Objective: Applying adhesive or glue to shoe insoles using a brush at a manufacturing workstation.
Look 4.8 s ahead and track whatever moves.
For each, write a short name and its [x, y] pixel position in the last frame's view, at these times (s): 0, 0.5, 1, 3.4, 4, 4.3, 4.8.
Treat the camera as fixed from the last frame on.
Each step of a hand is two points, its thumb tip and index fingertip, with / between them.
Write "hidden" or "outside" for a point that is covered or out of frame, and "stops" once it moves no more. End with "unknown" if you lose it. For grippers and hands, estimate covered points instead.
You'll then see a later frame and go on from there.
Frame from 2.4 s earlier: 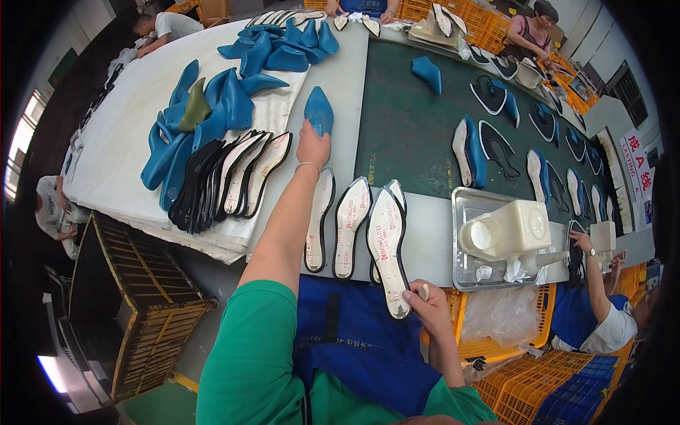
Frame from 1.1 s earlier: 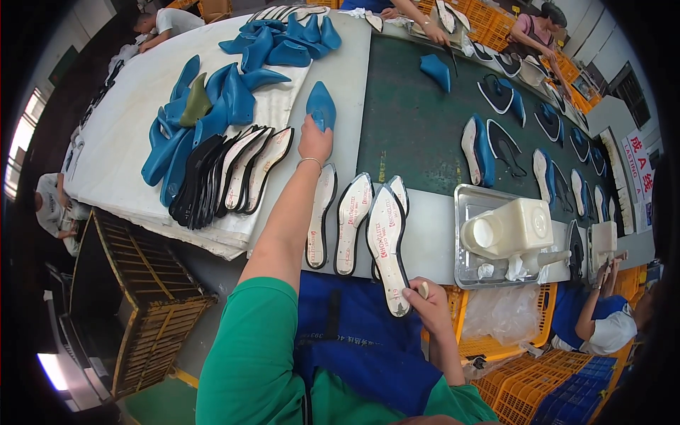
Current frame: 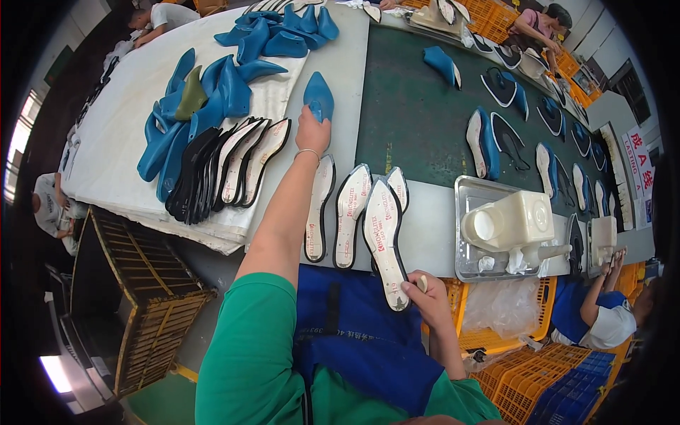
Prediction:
blue shoe last: [318, 99] [317, 99] [318, 100] [319, 100] [324, 104] [361, 95] [381, 126]
white insole with black edge: [385, 243] [382, 244] [381, 245] [377, 244] [376, 239] [390, 238] [420, 212]
wooden glue brush: [423, 284] [420, 284] [418, 285] [414, 283] [415, 277] [424, 276] [452, 256]
left hand: [326, 121]/[307, 108] [325, 121]/[307, 108] [325, 121]/[307, 108] [326, 121]/[308, 108] [335, 130]/[313, 107] [368, 127]/[358, 96] [385, 153]/[384, 128]
right hand: [404, 286]/[401, 287] [401, 286]/[399, 286] [400, 286]/[397, 285] [397, 286]/[394, 287] [397, 282]/[399, 286] [407, 277]/[408, 281] [433, 254]/[432, 255]

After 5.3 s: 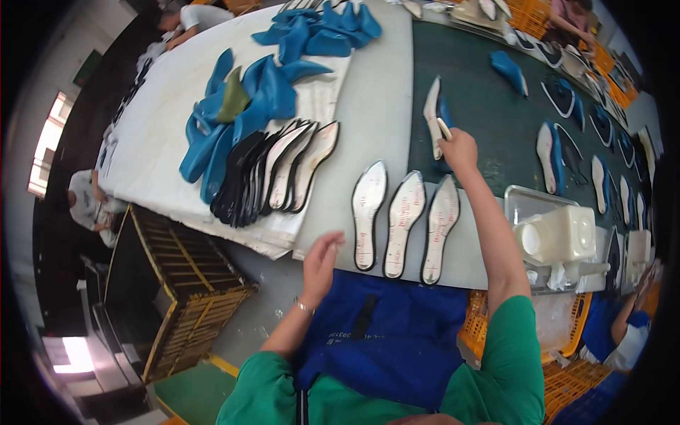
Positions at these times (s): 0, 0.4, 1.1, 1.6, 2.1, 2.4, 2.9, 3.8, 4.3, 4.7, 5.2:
white insole with black edge: [432, 115] [431, 126] [449, 141] stops
wooden glue brush: [445, 131] [441, 149] [442, 225] [426, 239] [414, 236] [421, 232] [426, 200] [422, 205] [426, 221] [444, 216] [430, 241]
white insole with black underside: [368, 214] [368, 214] [368, 214] [366, 225] [337, 204] [346, 195] [332, 152] [353, 189] [351, 204] [350, 214] [335, 228]
clear plastic film piece: hidden hidden hidden hidden hidden [386, 235] [387, 223] [389, 205] [386, 224] [406, 220] [393, 234]
left hand: [335, 246]/[340, 234] [326, 267]/[331, 257] [349, 269]/[352, 259] [379, 219]/[361, 201] [350, 192]/[351, 175] [340, 183]/[346, 167] [316, 133]/[328, 130] [343, 175]/[349, 166] [343, 194]/[353, 185] [351, 212]/[348, 199] [380, 235]/[384, 220]
right hand: [441, 139]/[448, 140] [442, 150]/[444, 147] [428, 231]/[426, 227] [411, 249]/[413, 249] [386, 242]/[385, 240] [394, 234]/[386, 235] [408, 190]/[399, 192] [396, 208]/[396, 210] [403, 217]/[406, 220] [422, 214]/[423, 215] [408, 236]/[409, 237]

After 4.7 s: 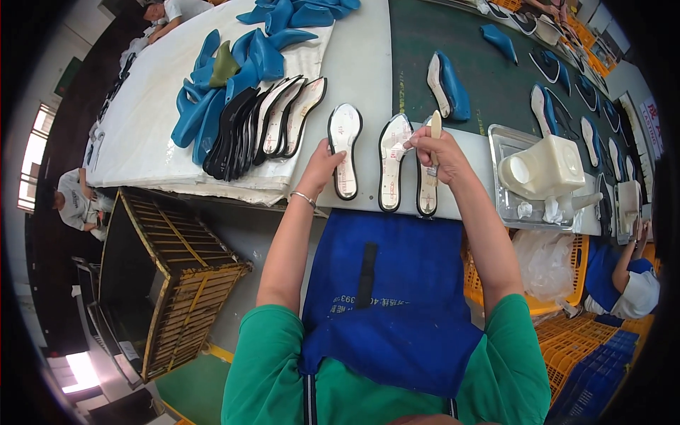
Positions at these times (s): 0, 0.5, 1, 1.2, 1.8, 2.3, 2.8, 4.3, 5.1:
wooden glue brush: [435, 140] [424, 160] [407, 158] [410, 155] [408, 173] [411, 196] [397, 200] [415, 184] [443, 204]
white insole with black underside: [344, 149] [332, 148] [332, 148] [332, 148] [337, 153] [325, 139] [318, 117] [354, 116] [383, 135]
clear plastic film piece: [398, 147] [387, 160] [380, 175] [378, 173] [387, 200] [379, 207] [356, 213] [381, 204] [403, 217]
left hand: [344, 153]/[340, 144] [375, 163]/[377, 151] [369, 166]/[377, 166] [369, 169]/[377, 171] [349, 195]/[332, 174] [328, 164]/[334, 149] [316, 156]/[337, 136] [365, 176]/[376, 148] [403, 207]/[402, 148]
right hand: [413, 140]/[414, 141] [403, 157]/[404, 159] [387, 171]/[391, 170] [388, 173]/[390, 156] [392, 191]/[395, 193] [387, 200]/[389, 201] [370, 204]/[375, 208] [387, 194]/[388, 195] [410, 206]/[408, 207]

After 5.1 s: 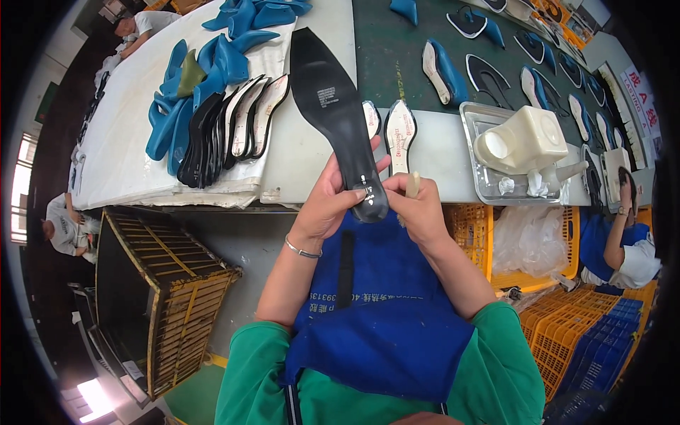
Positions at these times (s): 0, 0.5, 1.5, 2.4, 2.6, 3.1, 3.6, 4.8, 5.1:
wooden glue brush: [412, 187] [425, 202] [457, 148] [402, 141] [356, 145] [322, 198] [324, 196] [343, 195] [335, 150]
white insole with black underside: [338, 122] [343, 120] [404, 66] [360, 94] [338, 101] [325, 139] [319, 144] stops
white insole with black underside: hidden hidden hidden hidden hidden hidden hidden [194, 136] [182, 106]
clear plastic film piece: [370, 204] [376, 203] hidden hidden hidden hidden [322, 192] stops
left hand: [366, 193]/[363, 134] [369, 198]/[368, 135] [357, 101]/[344, 88] [280, 134]/[278, 120] [268, 170]/[266, 156] [275, 197]/[270, 183] [252, 168]/[252, 162] [173, 162]/[173, 162] [159, 144]/[161, 144]
right hand: [378, 192]/[377, 194] [396, 200]/[399, 185] [450, 122]/[453, 119] [391, 127]/[390, 117] [360, 131]/[360, 124] [328, 193]/[328, 189] [325, 191]/[320, 174] [336, 192]/[334, 182] [325, 158]/[321, 146]

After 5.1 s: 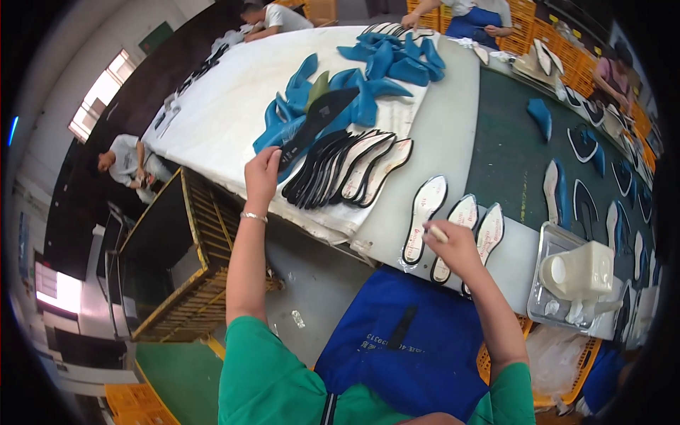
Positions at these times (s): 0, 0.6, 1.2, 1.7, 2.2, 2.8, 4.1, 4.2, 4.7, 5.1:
wooden glue brush: [438, 234] [545, 214] [568, 242] [567, 241] [574, 248] [538, 213] [499, 242] [493, 232] [468, 238] [481, 237]
white insole with black underside: [313, 127] [536, 185] [582, 202] [589, 199] [585, 229] [545, 245] [380, 192] [382, 200] stops
clear plastic film piece: hidden [492, 145] [553, 142] [566, 141] hidden hidden [470, 231] [459, 239] [436, 243] [439, 238]
left hand: [279, 151]/[279, 151] [429, 144]/[461, 167] [517, 175]/[520, 185] [519, 208]/[520, 217] [506, 158]/[533, 197] [500, 258]/[510, 249] [377, 209]/[365, 189] [414, 226]/[414, 205] [438, 232]/[438, 233] [420, 218]/[426, 223]
right hand: [428, 238]/[427, 226] [543, 183]/[543, 185] [585, 214]/[579, 222] [587, 217]/[579, 219] [581, 225]/[580, 232] [524, 207]/[516, 198] [481, 227]/[479, 230] [469, 228]/[469, 232] [443, 239]/[443, 236] [453, 239]/[448, 230]

